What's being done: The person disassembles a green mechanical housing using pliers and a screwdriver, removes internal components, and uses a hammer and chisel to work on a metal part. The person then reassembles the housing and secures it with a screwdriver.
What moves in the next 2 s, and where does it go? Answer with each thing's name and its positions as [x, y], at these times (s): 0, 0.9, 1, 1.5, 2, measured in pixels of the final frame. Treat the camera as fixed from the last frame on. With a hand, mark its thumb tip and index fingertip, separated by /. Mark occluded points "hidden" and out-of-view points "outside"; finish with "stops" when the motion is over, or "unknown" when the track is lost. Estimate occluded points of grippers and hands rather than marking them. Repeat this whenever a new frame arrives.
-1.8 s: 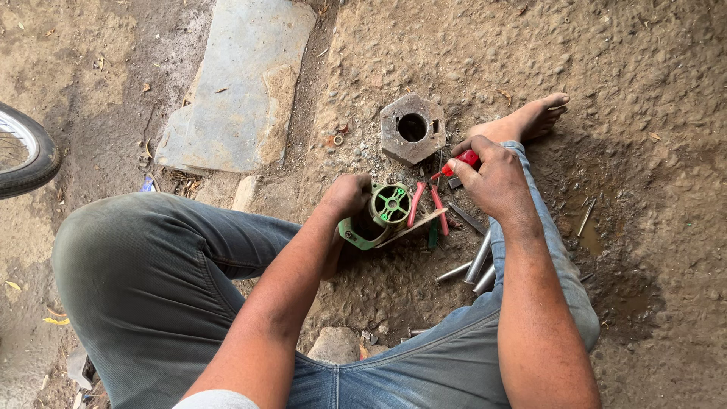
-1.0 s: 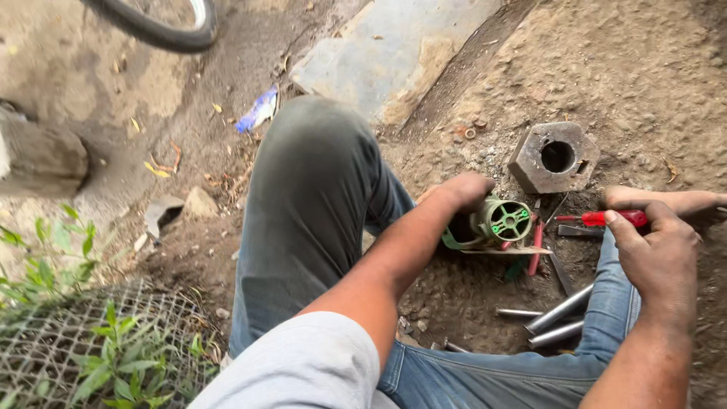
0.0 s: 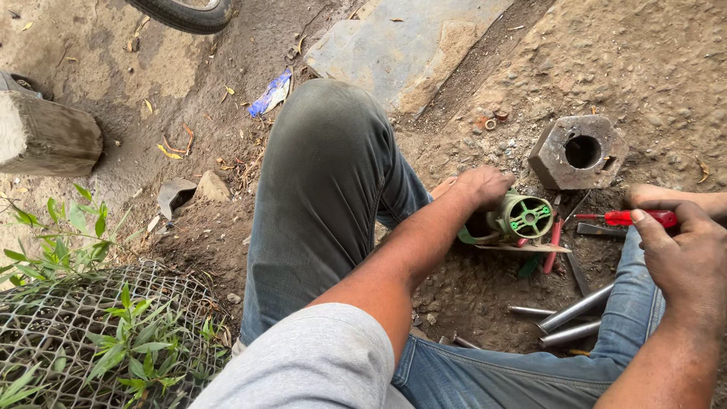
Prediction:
left hand: [495, 215]/[499, 192] [498, 209]/[498, 201] [516, 175]/[497, 197] [510, 184]/[497, 205] [517, 194]/[516, 197]

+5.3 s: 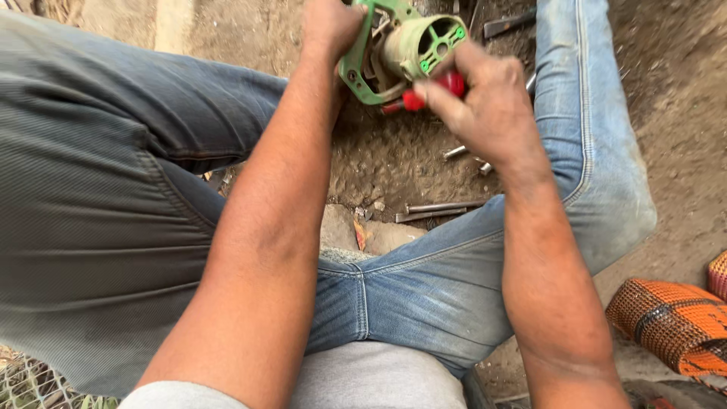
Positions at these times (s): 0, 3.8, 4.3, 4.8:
red-handled screwdriver: [429, 93] [423, 126] stops
red-handled pliers: hidden [520, 4] [542, 54] [528, 39]
green-handled screwdriver: [461, 103] [461, 103] [540, 10] [474, 15]
right hand: [425, 89]/[441, 83] [523, 26]/[531, 25] [571, 15]/[542, 21] [534, 22]/[525, 31]

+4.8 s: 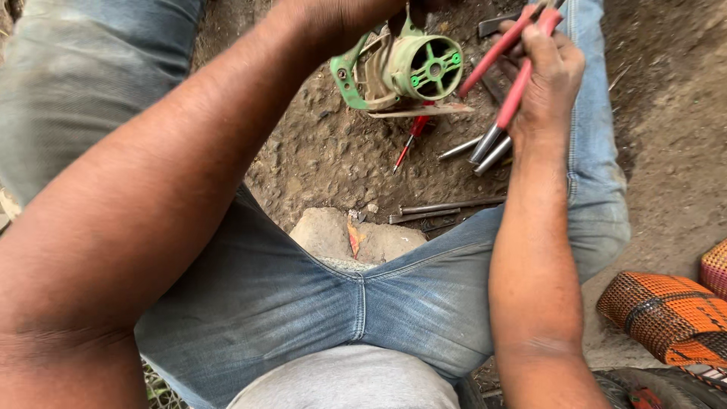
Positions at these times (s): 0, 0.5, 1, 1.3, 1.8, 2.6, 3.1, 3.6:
green motor housing: [403, 68] [403, 68] [403, 68] [403, 68] [406, 90] [379, 98] [399, 69] [400, 73]
metal saw blade and guard assembly: [411, 106] [411, 106] [411, 106] [411, 106] [407, 113] [414, 103] [395, 98] [395, 104]
red-handled pliers: [517, 51] [512, 67] [519, 57] [507, 76] [495, 106] [504, 84] [465, 66] [474, 78]
green-handled screwdriver: [473, 24] [417, 24] [420, 38] [375, 29] [343, 27] [345, 26] hidden hidden
left hand: outside/[411, 1] [440, 19]/[424, 29] [446, 64]/[425, 61] [412, 42]/[404, 40] [385, 36]/[372, 58] [379, 36]/[365, 61] outside/[357, 19] [319, 59]/[316, 58]
right hand: [526, 30]/[516, 38] [499, 50]/[511, 13] [498, 49]/[511, 42] [485, 84]/[498, 75] [466, 111]/[490, 100] [466, 97]/[488, 67] [433, 82]/[455, 65] [447, 77]/[460, 66]

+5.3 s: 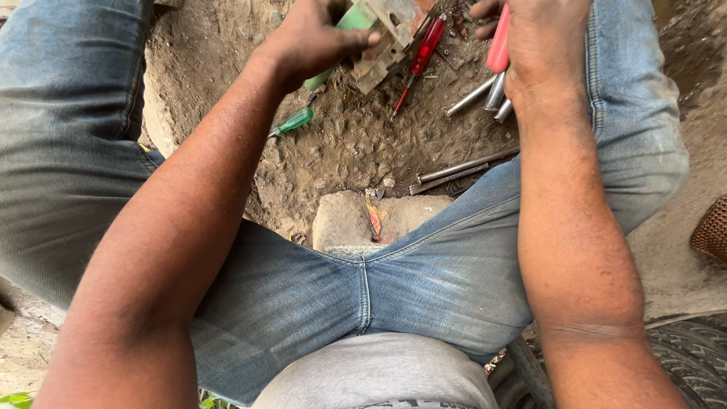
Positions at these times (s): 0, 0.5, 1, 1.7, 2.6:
green motor housing: [343, 36] outside outside outside [336, 7]
metal saw blade and guard assembly: [390, 36] [385, 15] outside outside [428, 4]
red-handled pliers: [500, 40] [462, 6] [485, 10] stops
left hand: [375, 34]/[366, 25] [363, 63]/[355, 33] outside [393, 8]/[382, 7] outside/[370, 6]
right hand: outside outside/[465, 5] [419, 24]/outside [395, 26]/outside [404, 11]/[427, 7]

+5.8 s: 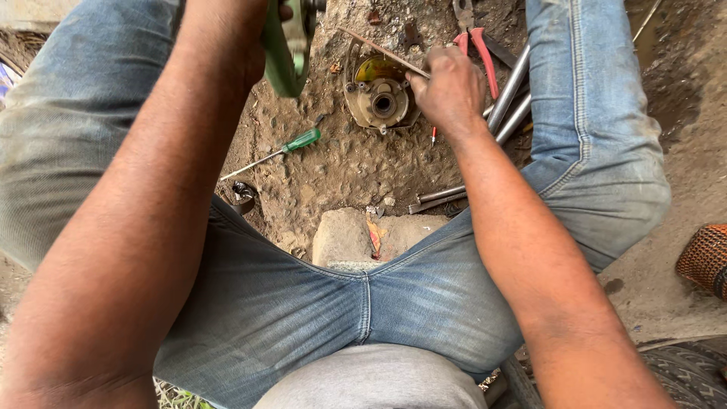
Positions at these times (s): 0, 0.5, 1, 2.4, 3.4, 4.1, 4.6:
green motor housing: hidden [286, 75] [298, 96] [282, 130] stops
metal saw blade and guard assembly: [382, 89] [415, 41] [410, 4] outside outside outside outside
right hand: [415, 82]/[432, 73] [458, 30]/[465, 57] [467, 1]/[475, 41] [469, 2]/[455, 26] [481, 15]/[425, 11] outside outside

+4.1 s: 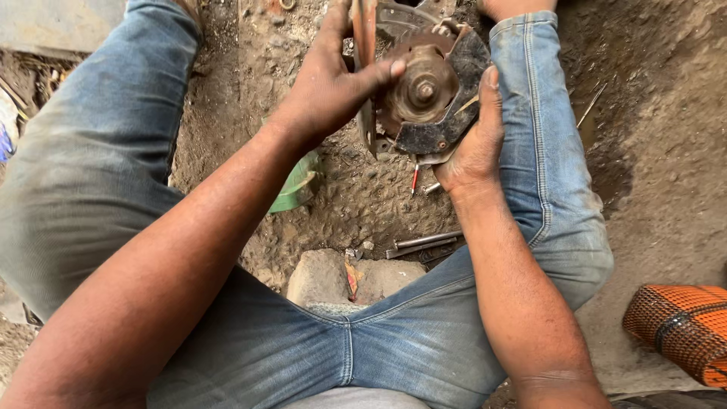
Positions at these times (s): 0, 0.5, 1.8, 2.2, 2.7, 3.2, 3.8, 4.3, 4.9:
metal saw blade and guard assembly: [426, 86] [439, 85] [435, 91] [431, 91] [431, 93] [424, 94] [392, 98] [366, 140] [365, 144]
left hand: [398, 74]/outside [413, 82]/outside [403, 82]/outside [401, 82]/outside [391, 104]/outside [388, 47]/[374, 7] outside/[327, 23] unknown
right hand: [497, 76]/[452, 57] [514, 83]/[468, 58] [508, 82]/[469, 59] [501, 83]/[465, 62] [501, 85]/[472, 65] [495, 86]/[461, 68] [369, 156]/[393, 116] [397, 125]/[407, 118] [399, 137]/[402, 135]

